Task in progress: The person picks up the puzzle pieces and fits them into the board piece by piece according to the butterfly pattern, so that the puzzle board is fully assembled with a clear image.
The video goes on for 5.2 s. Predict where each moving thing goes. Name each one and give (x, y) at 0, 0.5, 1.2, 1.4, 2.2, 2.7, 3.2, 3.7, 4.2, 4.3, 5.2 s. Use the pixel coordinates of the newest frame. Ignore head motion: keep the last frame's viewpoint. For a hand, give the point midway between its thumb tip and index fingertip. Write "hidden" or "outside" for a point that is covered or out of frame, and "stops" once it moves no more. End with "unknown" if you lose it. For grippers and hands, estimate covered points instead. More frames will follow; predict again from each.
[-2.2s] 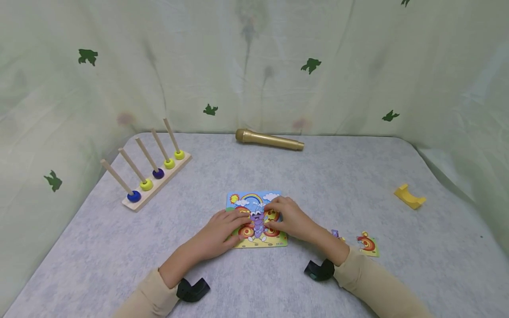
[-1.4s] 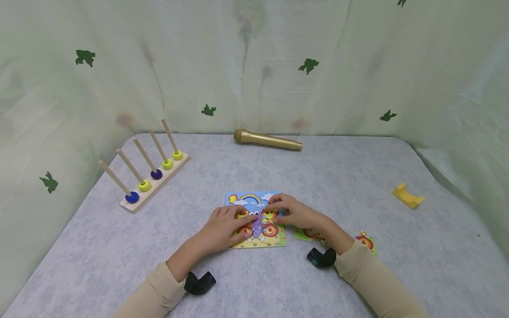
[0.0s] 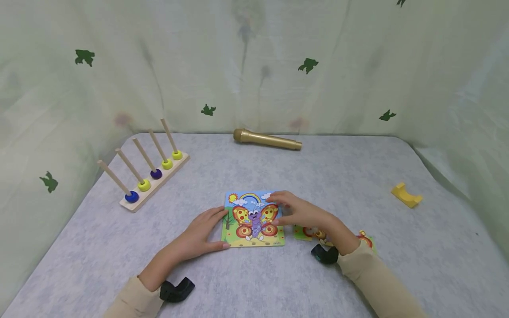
green grass and wing puzzle piece: (305, 232) (305, 232) (305, 232) (305, 229) (302, 228) (289, 224) (248, 231) (236, 232) stops
right hand: (263, 211) (293, 213) (294, 226) (294, 227) (291, 226) (279, 222) (240, 228) (228, 230) stops

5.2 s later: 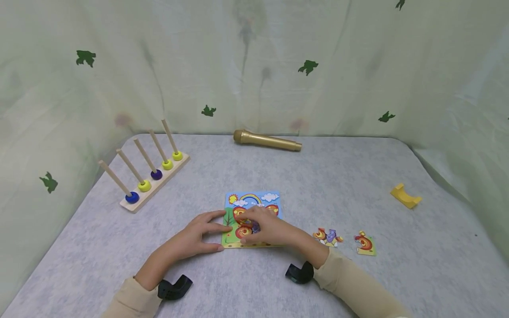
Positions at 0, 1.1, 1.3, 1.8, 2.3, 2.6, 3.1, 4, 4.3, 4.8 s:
purple butterfly body puzzle piece: (328, 237) (328, 237) (328, 237) (327, 235) (326, 232) (316, 227) (266, 224) (254, 231) stops
right hand: (231, 229) (312, 227) (314, 231) (313, 236) (313, 233) (302, 227) (255, 225) (241, 233) stops

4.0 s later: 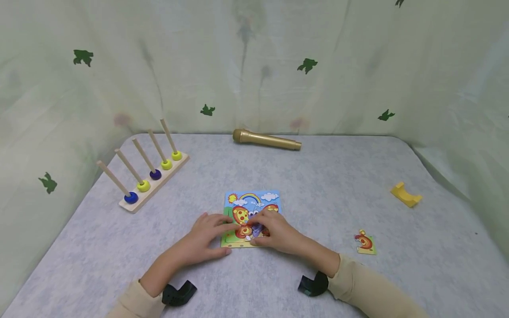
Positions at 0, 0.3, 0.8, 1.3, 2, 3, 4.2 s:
red wing corner puzzle piece: (365, 243) (365, 243) (365, 243) (365, 243) hidden (366, 243) (332, 228)
right hand: (241, 233) (241, 233) (244, 233) (244, 232) (305, 219) (353, 241) (321, 225)

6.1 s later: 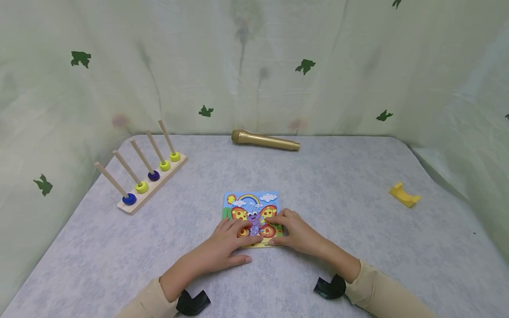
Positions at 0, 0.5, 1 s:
left hand: (250, 248) (243, 238) (221, 224)
right hand: (259, 231) (261, 229) (266, 222)

